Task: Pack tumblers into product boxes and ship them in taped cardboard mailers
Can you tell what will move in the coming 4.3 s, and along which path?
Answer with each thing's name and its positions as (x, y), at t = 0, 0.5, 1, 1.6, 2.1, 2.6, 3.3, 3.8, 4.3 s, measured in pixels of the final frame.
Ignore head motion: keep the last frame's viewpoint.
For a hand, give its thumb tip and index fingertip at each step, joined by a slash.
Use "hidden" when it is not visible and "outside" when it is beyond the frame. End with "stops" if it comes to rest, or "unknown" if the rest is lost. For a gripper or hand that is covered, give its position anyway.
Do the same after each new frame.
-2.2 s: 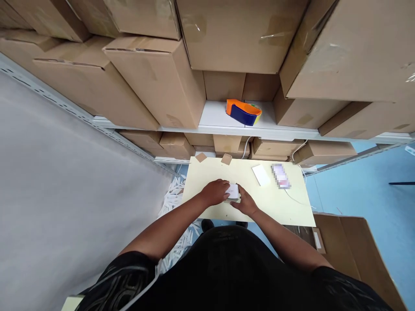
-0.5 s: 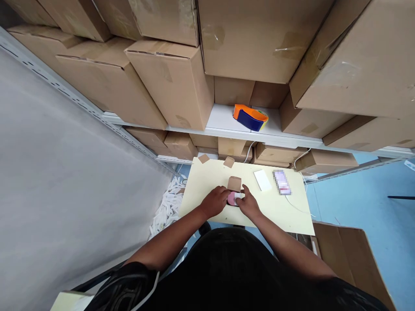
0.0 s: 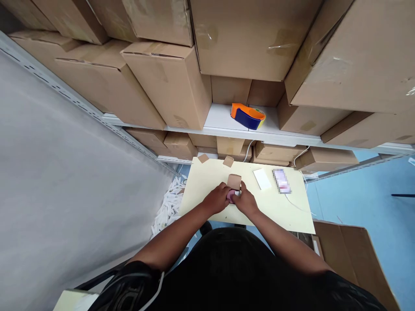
green and white product box: (234, 194) (236, 195) (232, 195) (229, 181) (229, 181) (229, 181) hidden hidden hidden
pink tumbler: (231, 196) (234, 196) (223, 189) (235, 191) (238, 199) (249, 195) (226, 198) (219, 206) (223, 205)
left hand: (228, 201)/(232, 193) (236, 202)/(231, 193) (221, 191)/(215, 180) (213, 196)/(225, 195) (221, 196)/(239, 205) (233, 193)/(251, 200) (208, 206)/(224, 199) (202, 208)/(221, 206) (214, 218)/(222, 201)
right hand: (235, 195)/(239, 182) (236, 207)/(237, 189) (230, 203)/(233, 190) (238, 197)/(238, 180) (239, 206)/(235, 190) (260, 195)/(249, 180) (223, 204)/(229, 184) (218, 210)/(227, 191) (237, 199)/(244, 178)

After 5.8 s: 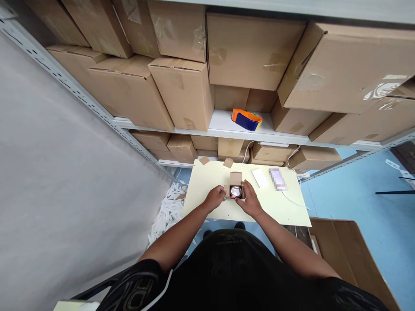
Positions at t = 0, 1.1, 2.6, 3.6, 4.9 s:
green and white product box: (236, 190) (236, 191) (234, 191) (228, 186) (210, 167)
left hand: (228, 191)/(224, 194) (231, 198)/(232, 188) (230, 203)/(228, 189) (228, 198)/(224, 184) (192, 189)/(193, 189)
right hand: (237, 197)/(241, 183) (241, 198)/(241, 191) (241, 203)/(240, 192) (233, 199)/(231, 185) (248, 126)/(252, 119)

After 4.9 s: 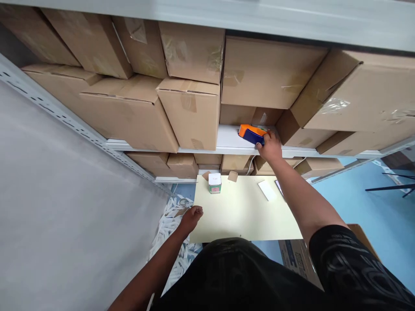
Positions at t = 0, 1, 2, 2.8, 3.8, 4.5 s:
orange and blue tape dispenser: (253, 135) (255, 201) (260, 204) stops
left hand: (202, 212)/(202, 211) (228, 219)/(227, 218) outside outside unknown
right hand: (258, 142)/(262, 134) (264, 209)/(260, 203) (231, 252)/(226, 242) outside unknown

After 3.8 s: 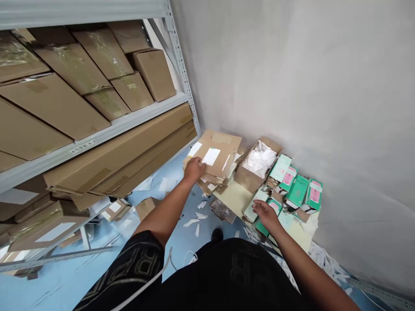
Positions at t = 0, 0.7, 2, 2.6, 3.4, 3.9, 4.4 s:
brown cardboard mailer with white labels: (214, 152) (215, 153) (349, 247) outside hidden outside outside
left hand: (205, 165)/(202, 161) (196, 156)/(193, 154) (307, 245)/(306, 229) outside unknown
right hand: (254, 205)/(252, 203) (239, 204)/(240, 204) outside/(399, 300) unknown

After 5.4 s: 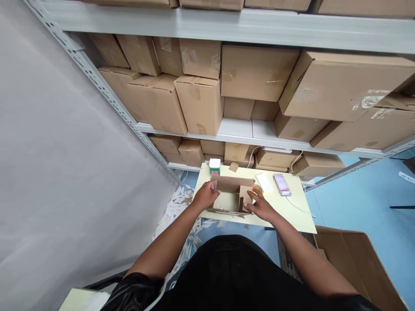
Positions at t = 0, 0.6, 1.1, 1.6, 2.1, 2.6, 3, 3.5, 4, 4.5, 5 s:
orange and blue tape dispenser: (257, 190) (257, 190) (257, 190) (257, 190) (257, 190) (257, 190) (257, 190) (257, 190) (254, 184) (250, 190) (232, 194)
brown cardboard mailer with white labels: (231, 196) (230, 197) (233, 202) (235, 201) (239, 200) (231, 199) (225, 193) (236, 192) (238, 191) (232, 192) (225, 194)
left hand: (217, 192)/(214, 192) (212, 191)/(211, 176) (216, 192)/(217, 191) (217, 193)/(218, 192) (219, 196)/(220, 195) (219, 200)/(219, 194) (215, 196)/(217, 190) (224, 196)/(226, 189) (224, 198)/(229, 192) (224, 197)/(228, 193) (220, 188)/(221, 191)
right hand: (245, 205)/(247, 192) (254, 213)/(251, 195) unknown

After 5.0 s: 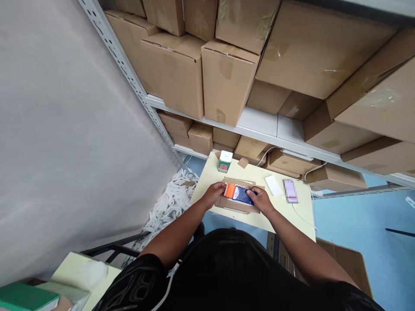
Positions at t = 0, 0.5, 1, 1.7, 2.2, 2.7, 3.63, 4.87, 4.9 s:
orange and blue tape dispenser: (239, 194) (237, 192) (241, 193) (240, 194) (241, 195) (283, 204) (277, 206) (279, 211) (279, 211)
brown cardboard mailer with white labels: (236, 196) (237, 197) (237, 197) (243, 195) (247, 194) (250, 195) stops
left hand: (228, 186)/(228, 188) (223, 189)/(223, 190) (215, 188)/(216, 191) (230, 207)/(232, 183) (230, 208)/(232, 187) (231, 207)/(232, 186) (231, 206)/(232, 187) (228, 198)/(225, 193) (228, 197)/(225, 193)
right hand: (247, 191)/(250, 196) (243, 190)/(250, 197) (245, 190)/(254, 197) (244, 191)/(252, 199) (244, 193)/(253, 199) (287, 200)/(297, 209) (283, 203)/(283, 214) (266, 208)/(261, 206) (265, 208)/(260, 207)

